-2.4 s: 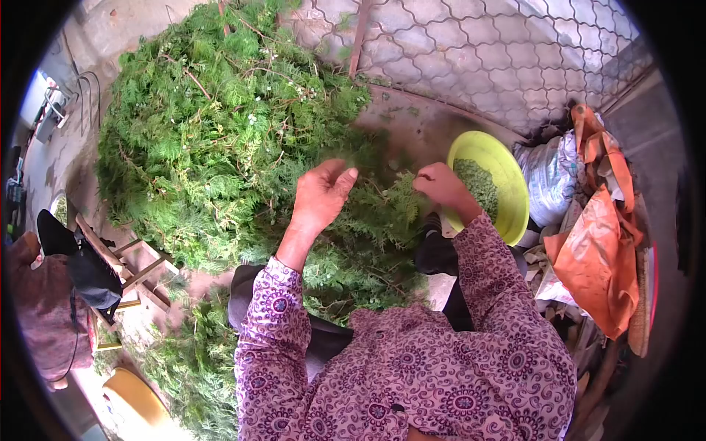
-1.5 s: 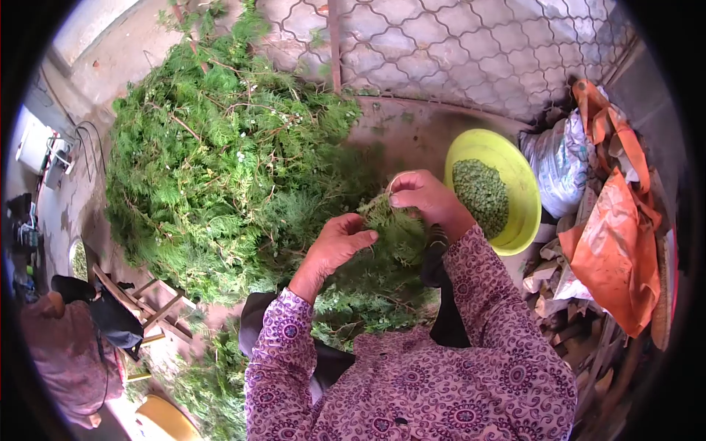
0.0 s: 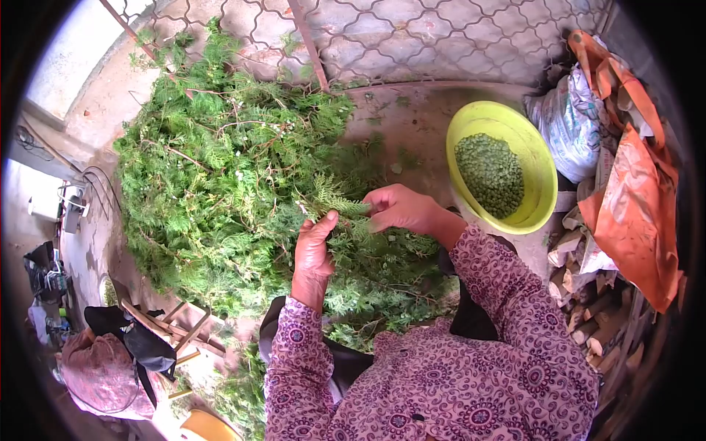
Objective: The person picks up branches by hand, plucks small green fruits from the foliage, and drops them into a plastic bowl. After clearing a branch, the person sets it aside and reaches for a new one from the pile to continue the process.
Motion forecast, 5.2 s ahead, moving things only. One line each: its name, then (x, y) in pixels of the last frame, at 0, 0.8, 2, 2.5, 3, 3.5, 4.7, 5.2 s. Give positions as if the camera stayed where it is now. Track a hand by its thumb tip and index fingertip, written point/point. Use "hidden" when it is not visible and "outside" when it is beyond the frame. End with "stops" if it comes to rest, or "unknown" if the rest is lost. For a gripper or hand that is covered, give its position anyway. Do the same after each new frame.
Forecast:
green cypress branch: (344, 215) (341, 216) (340, 212) (337, 213) (345, 215) (345, 232) (337, 219) (334, 223)
left hand: (335, 213)/(326, 210) (328, 216)/(329, 212) (331, 213)/(328, 210) (314, 213)/(317, 209) (343, 209)/(339, 209) (326, 214)/(329, 215) (309, 203)/(311, 204) (302, 204)/(308, 207)
right hand: (371, 227)/(360, 218) (364, 217)/(358, 221) (354, 224)/(357, 220) (413, 161)/(406, 159) (369, 207)/(365, 193) (385, 141)/(381, 141) (358, 221)/(359, 209) (349, 223)/(347, 215)

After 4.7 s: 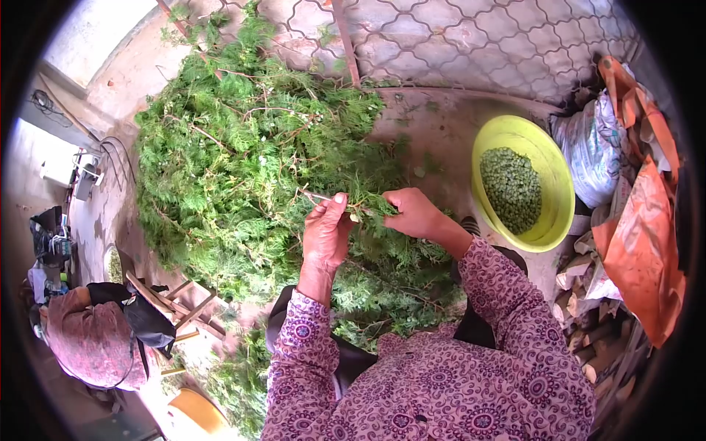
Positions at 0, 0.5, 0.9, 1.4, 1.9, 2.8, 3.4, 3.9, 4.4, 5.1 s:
green cypress branch: (364, 215) (361, 219) (364, 224) (368, 230) (370, 229) (372, 236) (355, 226) (355, 224) (352, 228) (350, 216)
left hand: (339, 196)/(340, 197) (330, 196)/(335, 200) (338, 200)/(343, 202) (342, 207)/(349, 209) (345, 206)/(351, 207) (347, 211)/(356, 210) (334, 204)/(339, 205) (347, 204)/(349, 199) (332, 200)/(335, 198) (369, 222)/(357, 198)
right hand: (384, 220)/(386, 207) (376, 220)/(375, 213) (377, 215)/(371, 201) (379, 221)/(372, 202) (383, 225)/(383, 221) (376, 227)/(376, 224) (369, 235)/(374, 227) (361, 226)/(372, 222) (387, 200)/(384, 208) (381, 222)/(388, 219)

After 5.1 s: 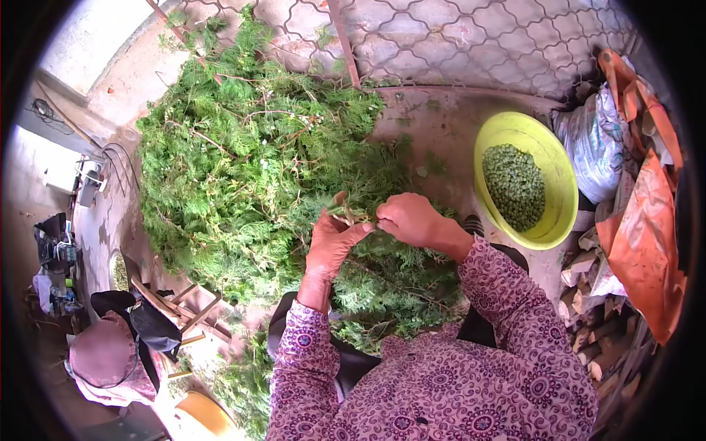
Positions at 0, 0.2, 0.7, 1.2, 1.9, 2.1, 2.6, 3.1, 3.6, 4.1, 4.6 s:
green cypress branch: (351, 218) (353, 222) (347, 212) (350, 217) (339, 230) (329, 223) (308, 218) (308, 227) (293, 231) (296, 230) (301, 243)
left hand: (369, 224)/(357, 200) (377, 227)/(371, 213) (359, 209)/(362, 213) (363, 217)/(368, 223) (309, 206)/(323, 215) (296, 204)/(312, 212) (267, 212)/(300, 196) (368, 226)/(376, 217) (314, 211)/(331, 215) (325, 212)/(339, 216) (358, 233)/(359, 225)
right hand: (382, 224)/(389, 221) (384, 227)/(387, 223) (371, 240)/(373, 221) (370, 231)/(376, 232) (421, 177)/(407, 187) (412, 186)/(404, 191) (381, 231)/(385, 230) (368, 239)/(366, 247) (379, 237)/(372, 231) (372, 244)/(366, 233) (379, 241)/(371, 230)

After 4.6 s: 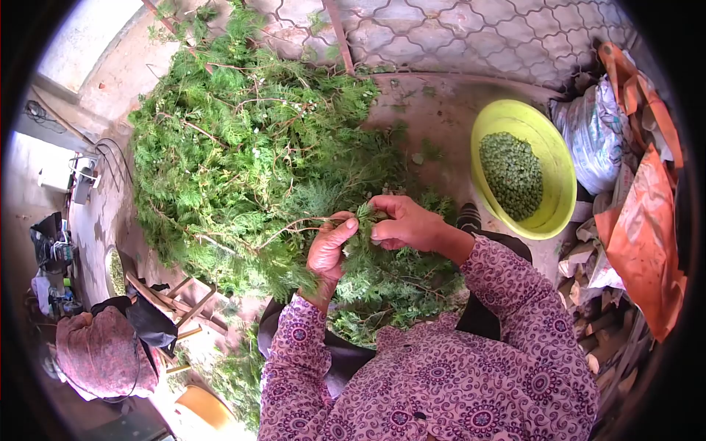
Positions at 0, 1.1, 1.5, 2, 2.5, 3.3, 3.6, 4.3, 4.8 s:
green cypress branch: (292, 234) (285, 222) (285, 220) (281, 243) (270, 231) (272, 219) (279, 211) (289, 192) (286, 200)
left hand: (351, 222)/(353, 214) (333, 221)/(337, 226) (339, 215)/(339, 215) (351, 216)/(352, 216) (345, 212)/(345, 213) (334, 205)/(333, 209) (344, 210)/(344, 211) stops
right hand: (374, 230)/(365, 219) (386, 228)/(380, 230) (367, 231)/(359, 229) (374, 222)/(375, 224) (368, 222)/(370, 219) (373, 228)/(367, 231) (364, 219)/(366, 222) stops

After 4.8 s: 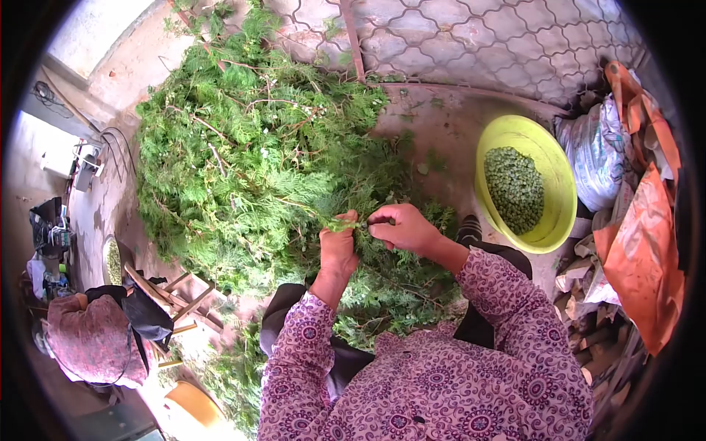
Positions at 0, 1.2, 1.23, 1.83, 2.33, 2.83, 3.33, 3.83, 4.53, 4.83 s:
green cypress branch: (296, 201) (282, 265) (267, 280) hidden hidden hidden hidden hidden hidden hidden
small cypress branch with fruits: hidden hidden hidden (381, 218) (381, 218) (381, 218) (381, 218) (396, 228) (396, 231) (390, 231)
left hand: (354, 211)/(356, 212) (339, 273)/(341, 268) (320, 282)/(324, 276) (248, 425)/(240, 423) (204, 384)/(202, 376) (268, 252)/(268, 246) (303, 236)/(311, 231) (341, 235)/(345, 232) (354, 224)/(362, 233) (361, 222)/(366, 223)
right hand: (374, 229)/(372, 227) (544, 182)/(543, 183) (543, 182)/(542, 183) (521, 193)/(522, 192) (516, 209)/(516, 205) (428, 275)/(430, 277) (395, 220)/(407, 217) (409, 267)/(408, 268) (414, 294)/(413, 279) (410, 307)/(405, 294)

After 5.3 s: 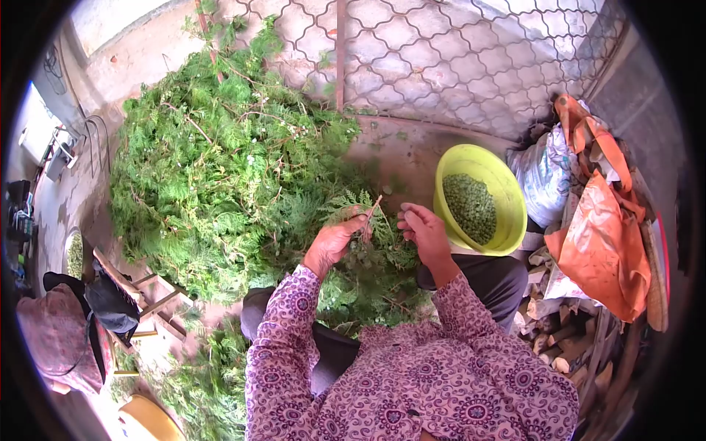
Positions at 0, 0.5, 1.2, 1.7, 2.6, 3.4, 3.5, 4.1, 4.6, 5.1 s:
small cypress branch with fruits: (364, 226) (370, 223) (374, 227) (369, 232) (351, 212) (360, 207) (364, 212) (333, 211) (331, 215) (327, 214)
left hand: (363, 216)/(369, 214) (372, 220)/(376, 219) (373, 223)/(373, 223) (376, 228)/(379, 222) (358, 195)/(360, 189) (379, 185)/(379, 182) (382, 189)/(382, 187) (350, 186)/(354, 186) stops
right hand: (408, 215)/(401, 210) (381, 228)/(376, 223) (402, 220)/(396, 213) (392, 224)/(387, 221) (398, 175)/(393, 175) (399, 191)/(394, 195) (401, 187)/(397, 190) (403, 170)/(402, 169) (368, 206)/(375, 197) (376, 192)/(378, 190)

